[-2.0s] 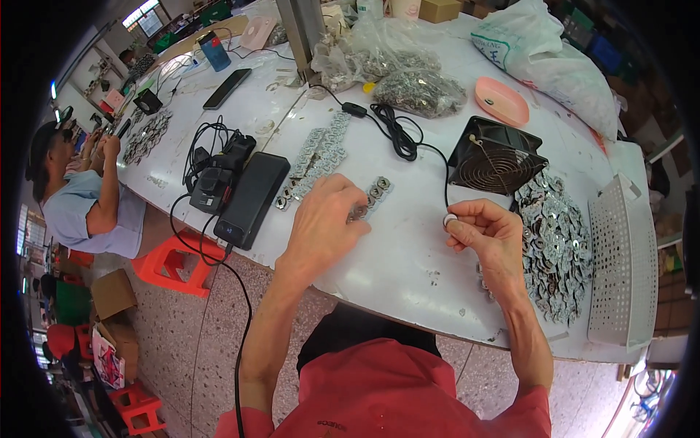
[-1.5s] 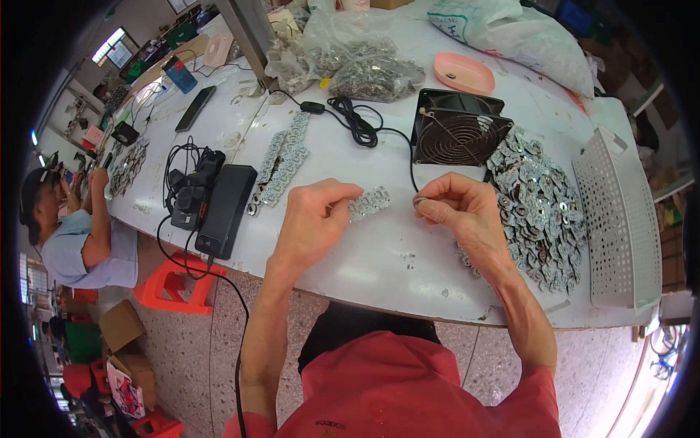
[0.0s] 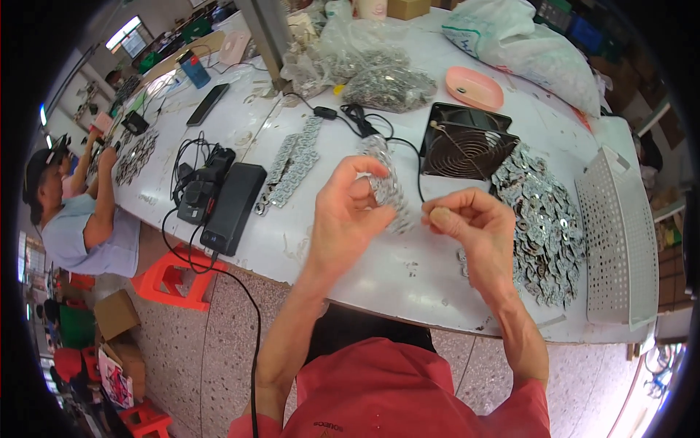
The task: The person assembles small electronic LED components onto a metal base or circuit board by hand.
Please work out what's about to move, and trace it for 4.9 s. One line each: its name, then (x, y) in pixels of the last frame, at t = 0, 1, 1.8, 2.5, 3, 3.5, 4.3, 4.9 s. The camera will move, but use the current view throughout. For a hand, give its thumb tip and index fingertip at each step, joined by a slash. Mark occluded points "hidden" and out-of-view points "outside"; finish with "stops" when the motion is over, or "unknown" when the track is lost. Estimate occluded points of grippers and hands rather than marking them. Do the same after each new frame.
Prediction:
silver coin cell battery: (427, 216) (458, 192) (507, 171) (467, 185) (454, 194) (454, 196) hidden hidden
strip of small LED circuit boards: (385, 184) (421, 180) (425, 162) (430, 166) (421, 170) (426, 175) (432, 184) (431, 180)
left hand: (388, 206)/(377, 174) (412, 177)/(418, 170) (429, 166)/(429, 161) (432, 176)/(433, 169) (430, 182)/(432, 176) (431, 182)/(438, 182) (423, 183)/(437, 187) (440, 193)/(442, 184)
right hand: (438, 213)/(438, 205) (458, 193)/(458, 189) (512, 172)/(510, 167) (478, 183)/(476, 175) (458, 195)/(455, 189) (459, 193)/(456, 185) (458, 192)/(452, 184) (459, 194)/(456, 191)

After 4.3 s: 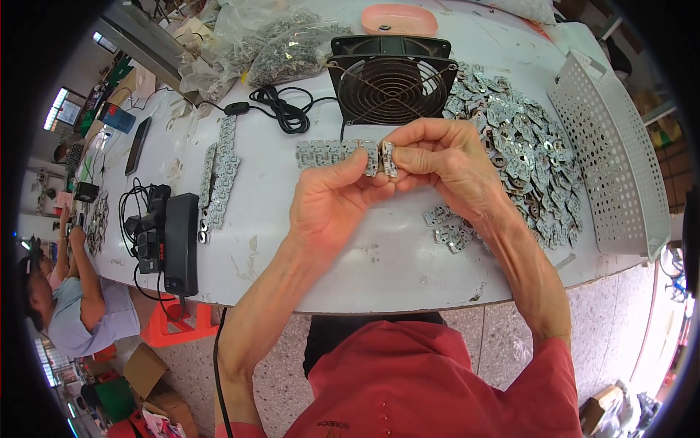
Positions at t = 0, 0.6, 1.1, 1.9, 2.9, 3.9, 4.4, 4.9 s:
silver coin cell battery: hidden hidden hidden hidden hidden hidden (445, 113) (422, 120)
strip of small LED circuit boards: (345, 157) (346, 151) (347, 146) (343, 141) (352, 151) (359, 144) (327, 142) (352, 138)
left hand: (351, 150)/(370, 150) (377, 155)/(378, 144) (378, 152)/(377, 145) (369, 138)/(373, 135) (383, 158)/(382, 157) (395, 162)/(394, 164) (365, 150)/(363, 149) (388, 148)/(393, 139)
right hand: (399, 148)/(390, 139) (404, 148)/(400, 145) (401, 150)/(398, 146) (406, 142)/(401, 136) (406, 155)/(406, 151) (420, 153)/(424, 161) (451, 111)/(445, 122) (434, 115)/(422, 106)

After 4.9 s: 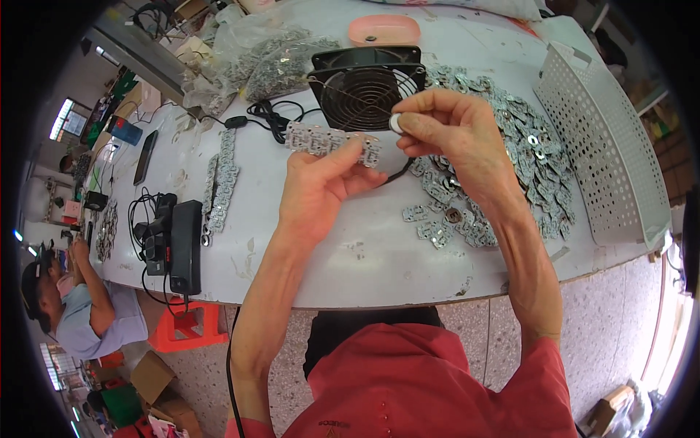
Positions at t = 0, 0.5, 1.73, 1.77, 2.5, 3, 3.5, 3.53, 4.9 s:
silver coin cell battery: (396, 123) (374, 151) hidden hidden hidden hidden hidden hidden (395, 131)
strip of small LED circuit boards: (332, 143) (325, 145) (341, 155) (341, 156) (340, 156) (345, 150) (341, 150) (342, 150) (340, 144)
left hand: (365, 150)/(371, 142) (342, 145)/(350, 144) (343, 148)/(358, 148) (342, 147)/(356, 147) (359, 153)/(360, 147) (362, 148)/(362, 143) (356, 145)/(357, 139) (356, 145)/(357, 139) (346, 135)/(356, 131)
right hand: (405, 117)/(397, 110) (378, 149)/(372, 142) (378, 144)/(372, 142) (377, 144)/(371, 142) (383, 148)/(378, 146) (386, 144)/(381, 142) (385, 144)/(380, 140) (385, 143)/(380, 139) (402, 128)/(398, 124)

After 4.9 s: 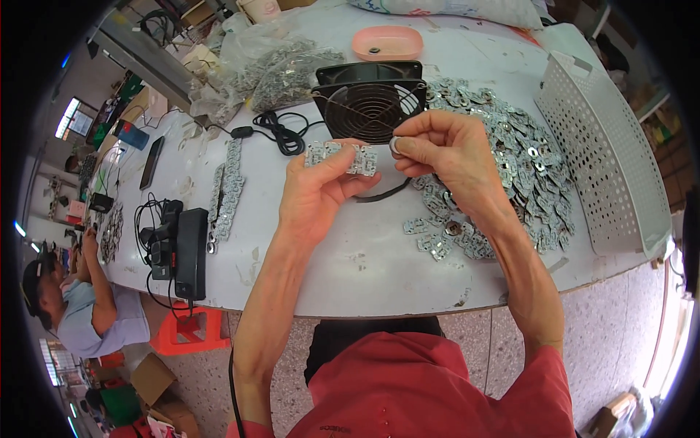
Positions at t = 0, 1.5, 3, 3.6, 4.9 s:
silver coin cell battery: (395, 145) hidden hidden hidden (412, 131)
strip of small LED circuit boards: (341, 158) (350, 166) (357, 165) (357, 161) (350, 180)
left hand: (346, 149)/(356, 144) (355, 161)/(358, 154) (373, 165)/(370, 156) (370, 156)/(368, 152) (375, 178)/(372, 178)
right hand: (401, 142)/(397, 138) (381, 159)/(377, 154) (389, 160)/(387, 156) (391, 156)/(388, 151) (418, 128)/(416, 125)

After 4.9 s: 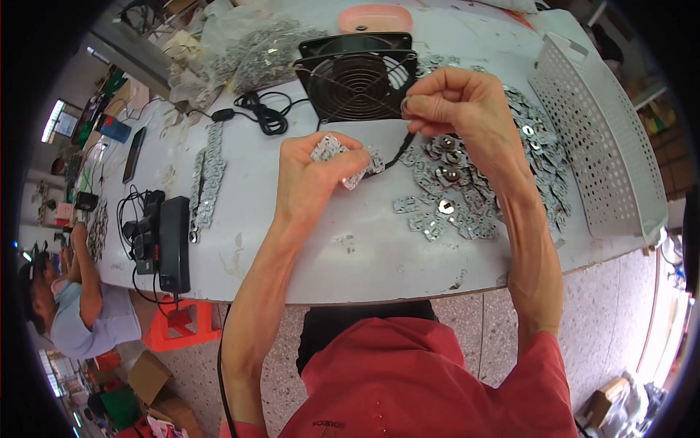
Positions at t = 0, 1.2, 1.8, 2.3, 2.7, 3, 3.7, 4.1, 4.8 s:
strip of small LED circuit boards: (339, 159) (346, 153) (355, 141) (359, 140) (359, 143) (358, 142) (356, 135) (357, 138) (355, 160)
left hand: (366, 156)/(362, 156) (362, 147)/(358, 129) (350, 135)/(355, 128) (355, 139)/(358, 127) (362, 143)/(363, 132) (361, 142)/(362, 135) (354, 133)/(355, 124) (357, 137)/(358, 128) (363, 143)/(367, 140)
right hand: (413, 103)/(410, 100) (378, 149)/(375, 143) (381, 134)/(377, 130) (385, 131)/(383, 128) (385, 136)/(382, 133) (383, 137)/(380, 133) (384, 132)/(380, 126) (384, 135)/(381, 128) (377, 137)/(373, 131)

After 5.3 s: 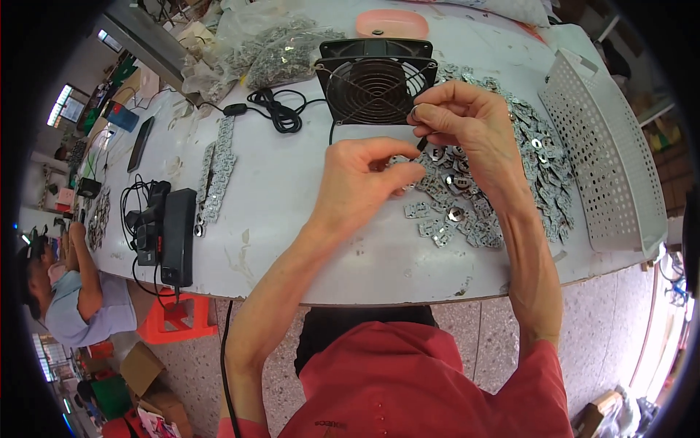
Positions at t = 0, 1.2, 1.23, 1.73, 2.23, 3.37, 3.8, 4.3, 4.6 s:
strip of small LED circuit boards: (400, 166) (373, 152) (373, 153) (373, 150) (377, 151) (381, 150) (381, 144) stops
left hand: (416, 172)/(418, 155) (371, 151)/(374, 138) (372, 151)/(374, 138) (372, 150)/(373, 135) (368, 141)/(373, 134) (372, 150)/(377, 140) (373, 144)/(378, 135) (371, 134)/(374, 123) (368, 130)/(374, 127)
right hand: (424, 109)/(419, 108) (391, 150)/(388, 141) (391, 149)/(388, 141) (390, 149)/(388, 141) (391, 142)/(387, 139) (397, 147)/(392, 142) (396, 144)/(393, 137) stops

